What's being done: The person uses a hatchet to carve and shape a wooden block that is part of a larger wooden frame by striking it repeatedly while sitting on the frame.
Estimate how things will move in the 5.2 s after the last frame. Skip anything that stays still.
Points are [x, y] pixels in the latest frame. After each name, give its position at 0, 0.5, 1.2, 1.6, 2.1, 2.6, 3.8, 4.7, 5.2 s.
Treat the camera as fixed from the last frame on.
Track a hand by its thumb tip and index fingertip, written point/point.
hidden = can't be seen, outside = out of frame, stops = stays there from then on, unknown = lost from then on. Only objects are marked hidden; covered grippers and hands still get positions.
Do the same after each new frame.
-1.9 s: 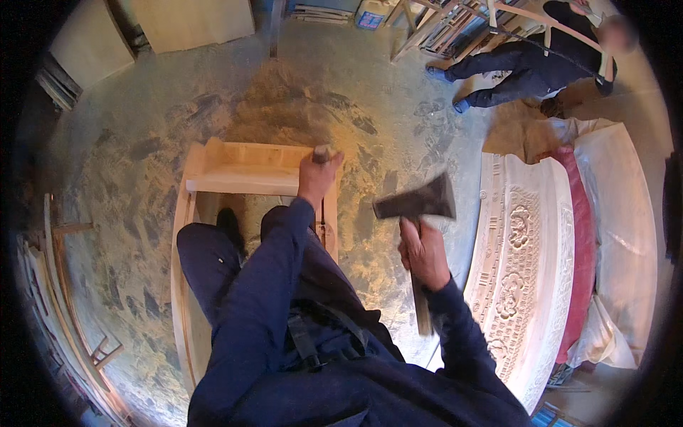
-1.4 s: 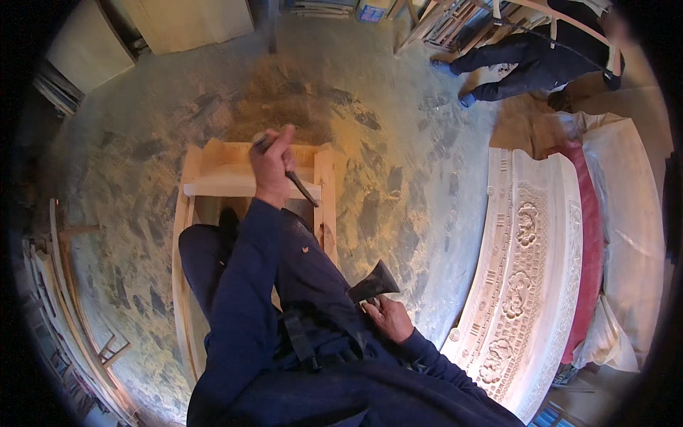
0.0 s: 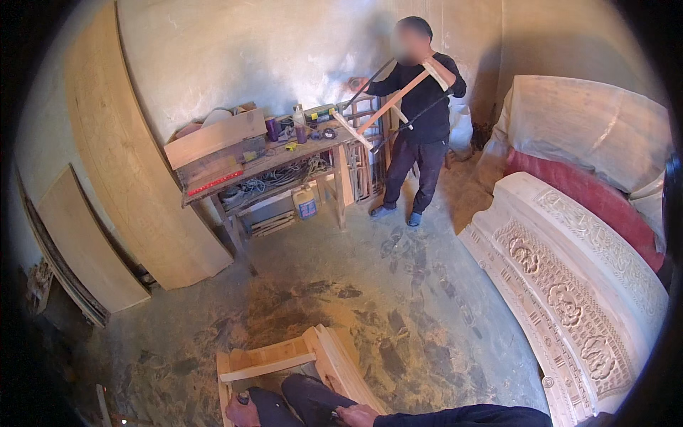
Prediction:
chisel with round handle: [243, 400] [249, 401] [250, 399] [248, 397] [246, 395] [256, 390] stops
left hand: [251, 393]/[236, 390] [256, 397]/[247, 397] [256, 393]/[249, 394] [248, 393]/[241, 394] [250, 393]/[246, 396] [259, 385]/[256, 390] stops

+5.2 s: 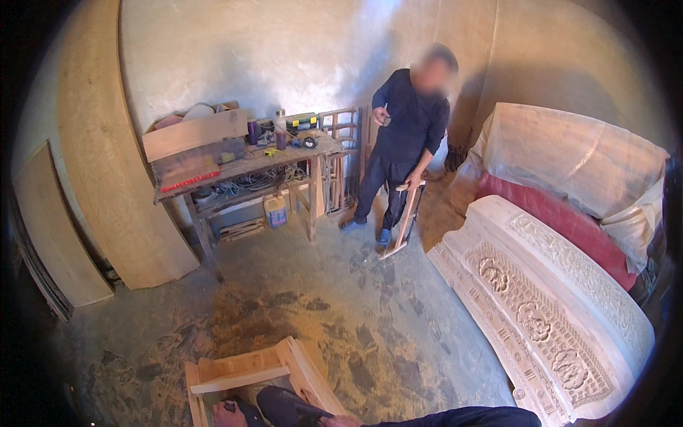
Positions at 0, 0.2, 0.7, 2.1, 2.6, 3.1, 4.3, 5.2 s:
hatchet with wooden handle: [320, 422] [319, 422] [341, 425] [346, 421] stops
chisel with round handle: [231, 408] [227, 402] [234, 375] [249, 375] [270, 351] [262, 358] [260, 358] [267, 351]
left hand: [235, 401]/[224, 401] [230, 394]/[223, 399] [242, 361]/[242, 370] [240, 355]/[245, 363] [276, 334]/[276, 342] [266, 340]/[267, 349] [265, 338]/[266, 349] [273, 336]/[273, 345]
right hand: outside/[322, 426] outside/[327, 426] outside outside outside stops

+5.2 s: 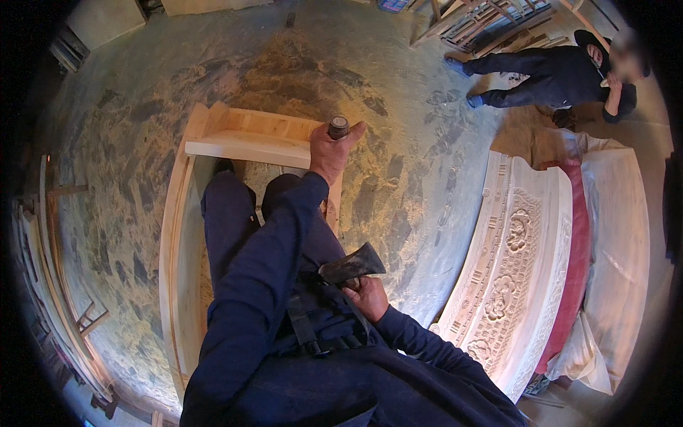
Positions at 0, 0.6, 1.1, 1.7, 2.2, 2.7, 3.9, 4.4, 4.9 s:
hatchet with wooden handle: [352, 270] [362, 260] [399, 85] [516, 7] [463, 26] [422, 77] [329, 251] [328, 253] [358, 271]
chisel with round handle: [336, 140] [338, 142] [339, 141] [345, 134] [339, 140] [338, 148] [318, 159] [318, 168] [324, 185]
left hand: [361, 126]/[350, 136] [366, 129]/[355, 136] [364, 131]/[356, 137] [370, 125]/[363, 129] [364, 133]/[356, 139] [362, 145]/[351, 150] [328, 192]/[318, 182] [332, 183]/[319, 175] [345, 172]/[336, 182]
right hand: [342, 289]/[353, 286] [351, 282]/[360, 278] [383, 99]/[388, 99] outside/[484, 2] [454, 23]/[446, 53] [410, 92]/[418, 124] [311, 287]/[313, 275] [312, 283]/[310, 265] [346, 286]/[346, 289]

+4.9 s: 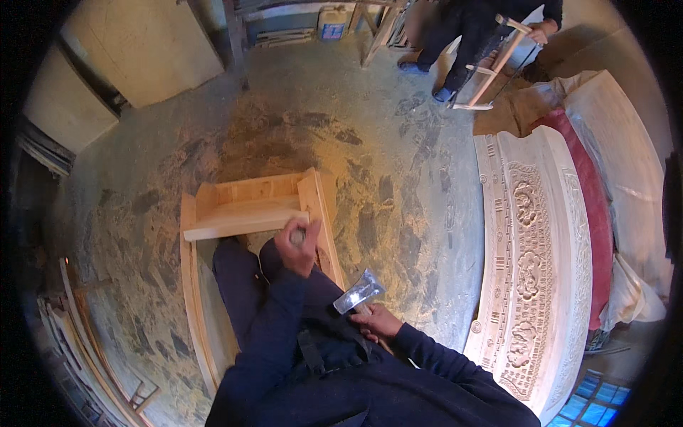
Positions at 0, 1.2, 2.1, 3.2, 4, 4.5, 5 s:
hatchet with wooden handle: [360, 301] [356, 296] [357, 297] [356, 297] [367, 220] [300, 175] [315, 154]
chisel with round handle: [299, 239] [273, 226] [273, 225] [290, 197] [299, 197] stops
left hand: [313, 223]/[309, 233] [261, 190]/[262, 207] [266, 189]/[266, 208] [307, 168]/[297, 185] [314, 174]/[302, 187] [314, 182]/[307, 182] [324, 188]/[314, 197]
right hand: [351, 318]/[354, 320] [351, 314]/[357, 317] [351, 314]/[356, 316] [350, 316]/[355, 315] [350, 250]/[358, 247] [310, 202]/[327, 195] [316, 185]/[332, 187]

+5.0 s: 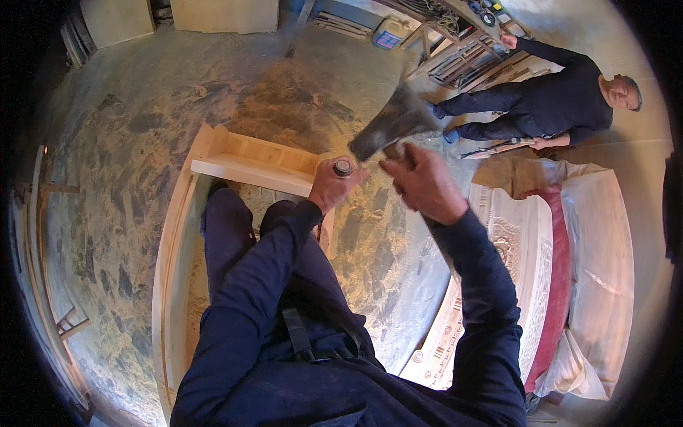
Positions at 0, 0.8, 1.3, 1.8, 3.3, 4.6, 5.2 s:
hatchet with wooden handle: [395, 137] [460, 106] [435, 135] [405, 160] [344, 284] [346, 279] [473, 141]
chisel with round handle: [338, 176] [332, 183] [330, 187] [330, 193] [307, 179] [325, 168] [333, 168]
left hand: [365, 172]/[351, 177] [356, 179]/[340, 184] [352, 188]/[347, 183] [352, 189]/[343, 187] [320, 145]/[309, 160] [347, 150]/[335, 161] [355, 157]/[341, 167]
right hand: [385, 163]/[395, 170] [443, 108]/[436, 129] [397, 155]/[397, 167] [376, 180]/[378, 188] [337, 297]/[347, 297] [340, 292]/[345, 291] [468, 155]/[453, 153]

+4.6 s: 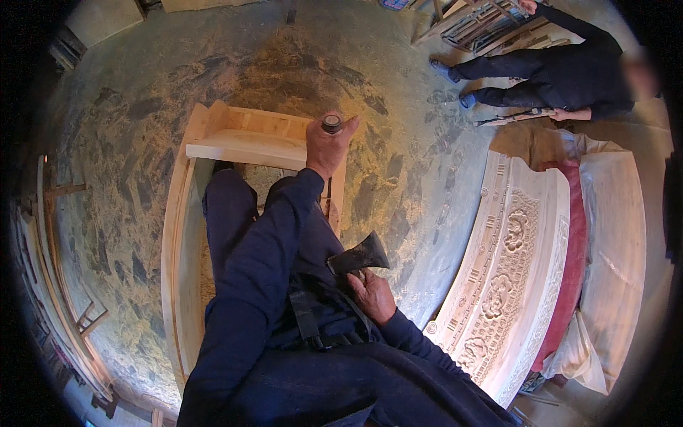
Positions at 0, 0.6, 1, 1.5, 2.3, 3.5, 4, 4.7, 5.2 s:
hatchet with wooden handle: [357, 262] [510, 122] [373, 113] [497, 39] [408, 168] [350, 268] stops
chisel with round handle: [331, 142] [340, 141] [342, 149] [346, 148] [337, 172] [307, 150] [311, 163] [318, 154] [336, 140]
left hand: [356, 121]/[342, 134] [365, 128]/[349, 140] [373, 134]/[355, 144] [373, 138]/[356, 147] [364, 155]/[352, 159] [315, 112]/[307, 131] [324, 127]/[315, 143] [336, 119]/[325, 135] [364, 120]/[350, 132]
right hand: [351, 276]/[357, 274] [503, 138]/[485, 134] [378, 141]/[392, 142] [454, 75]/[450, 72] [397, 192]/[409, 195] [342, 284]/[353, 285] stops

